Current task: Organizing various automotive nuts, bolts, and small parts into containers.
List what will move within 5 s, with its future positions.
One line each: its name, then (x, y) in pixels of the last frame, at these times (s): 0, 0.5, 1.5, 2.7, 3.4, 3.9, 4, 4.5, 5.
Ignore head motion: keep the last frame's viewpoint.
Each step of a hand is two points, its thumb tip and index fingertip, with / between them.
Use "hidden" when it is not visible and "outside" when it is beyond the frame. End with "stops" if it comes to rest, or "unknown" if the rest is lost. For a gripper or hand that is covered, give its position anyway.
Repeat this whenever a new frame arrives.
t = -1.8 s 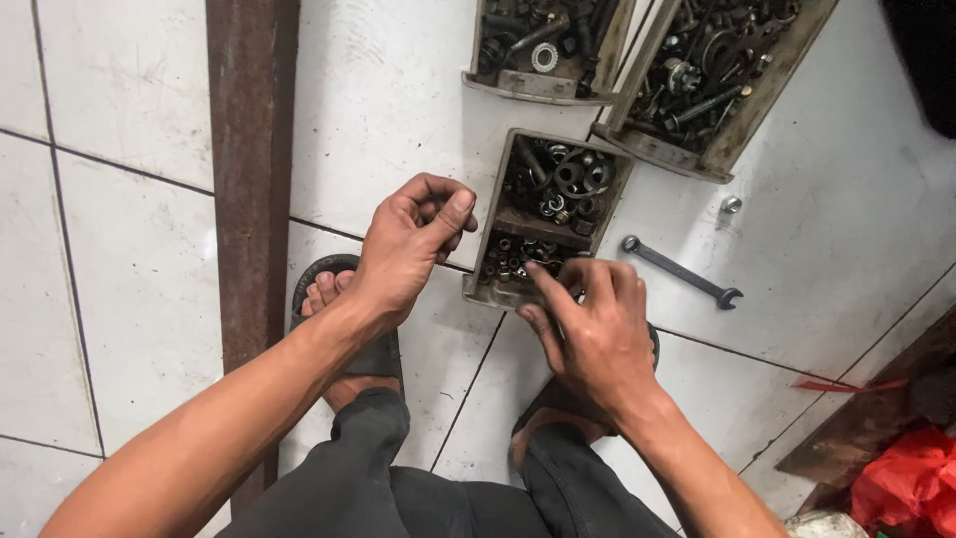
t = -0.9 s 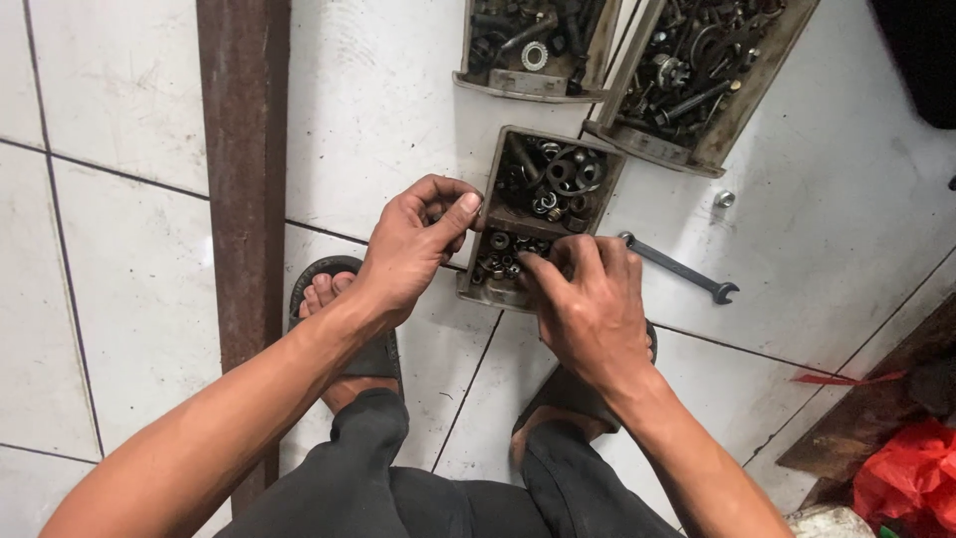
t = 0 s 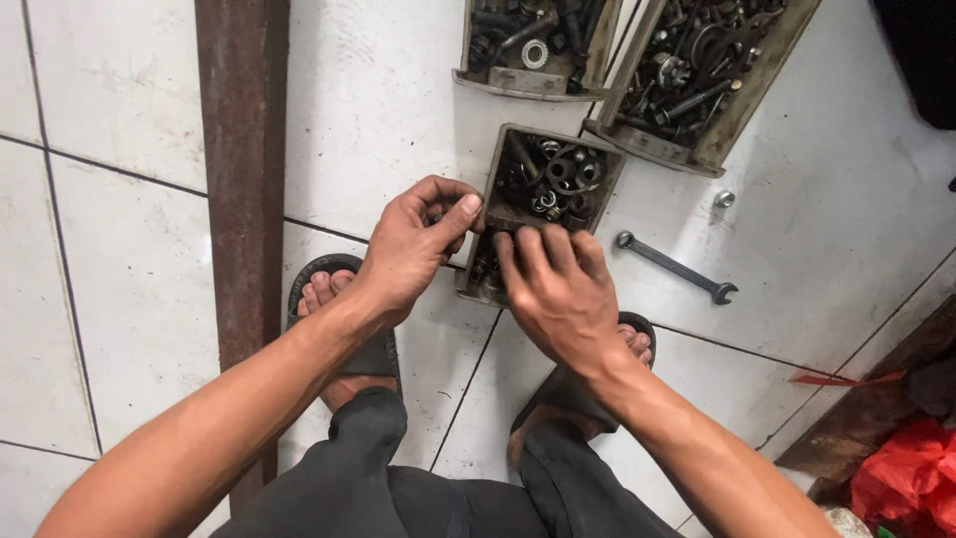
shiny silver nut: hidden hidden (546, 272) hidden hidden hidden hidden (446, 238) (454, 240)
left hand: (477, 202)/(480, 201) (477, 201)/(481, 203) (532, 276)/(548, 254) (470, 203)/(473, 191) (468, 235)/(472, 233) (454, 221)/(469, 217) (452, 214)/(467, 210) (471, 226)/(474, 230) (484, 243)/(467, 233)
right hand: (520, 269)/(512, 234) (534, 273)/(535, 246) (560, 296)/(571, 266) (522, 305)/(552, 249) (495, 317)/(531, 246) (552, 301)/(571, 264) (532, 307)/(563, 256) (538, 319)/(554, 281) (560, 307)/(551, 260)

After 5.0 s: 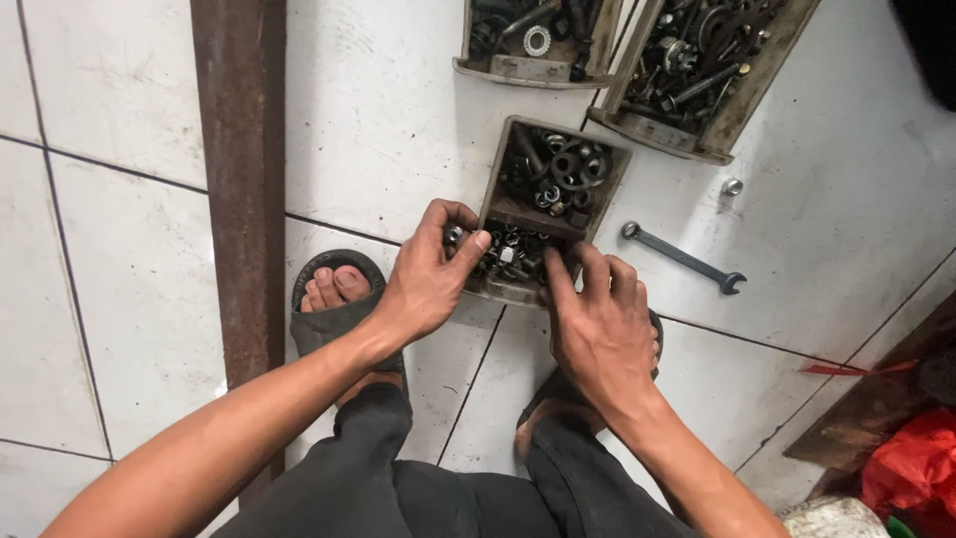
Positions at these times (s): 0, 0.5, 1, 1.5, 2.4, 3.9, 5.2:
right hand: (563, 300)/(552, 253) (572, 309)/(569, 292) (551, 293)/(549, 263) (570, 268)/(584, 232) (607, 321)/(574, 283) (526, 328)/(549, 280) (568, 301)/(563, 269)

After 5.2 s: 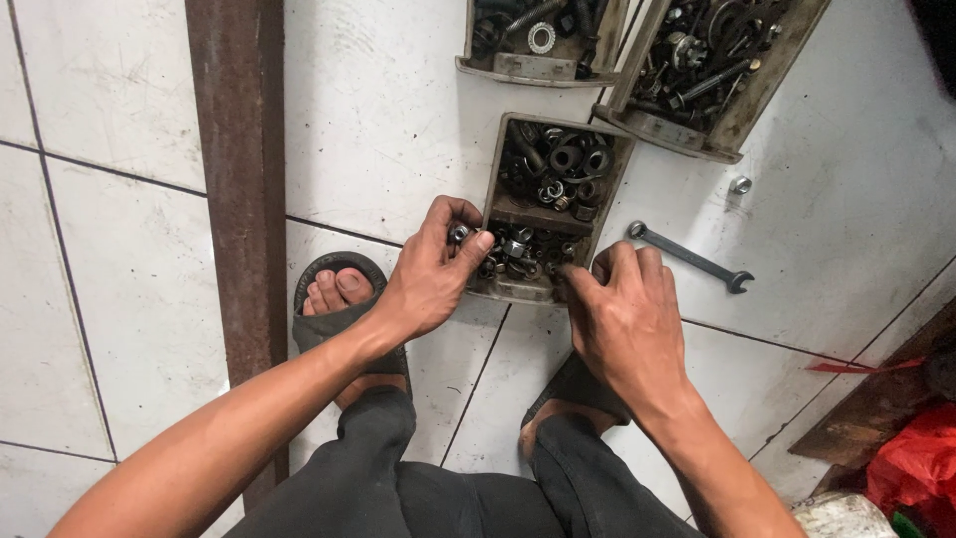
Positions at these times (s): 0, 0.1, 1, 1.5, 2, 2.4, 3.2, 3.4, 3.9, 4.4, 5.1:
right hand: (575, 303)/(570, 270) (568, 291)/(560, 253) (632, 258)/(630, 238) (598, 303)/(573, 247) (604, 291)/(596, 260) (564, 291)/(550, 258) (589, 296)/(569, 262) (618, 288)/(597, 250) (621, 296)/(583, 257) (610, 277)/(603, 249) (605, 302)/(573, 272)

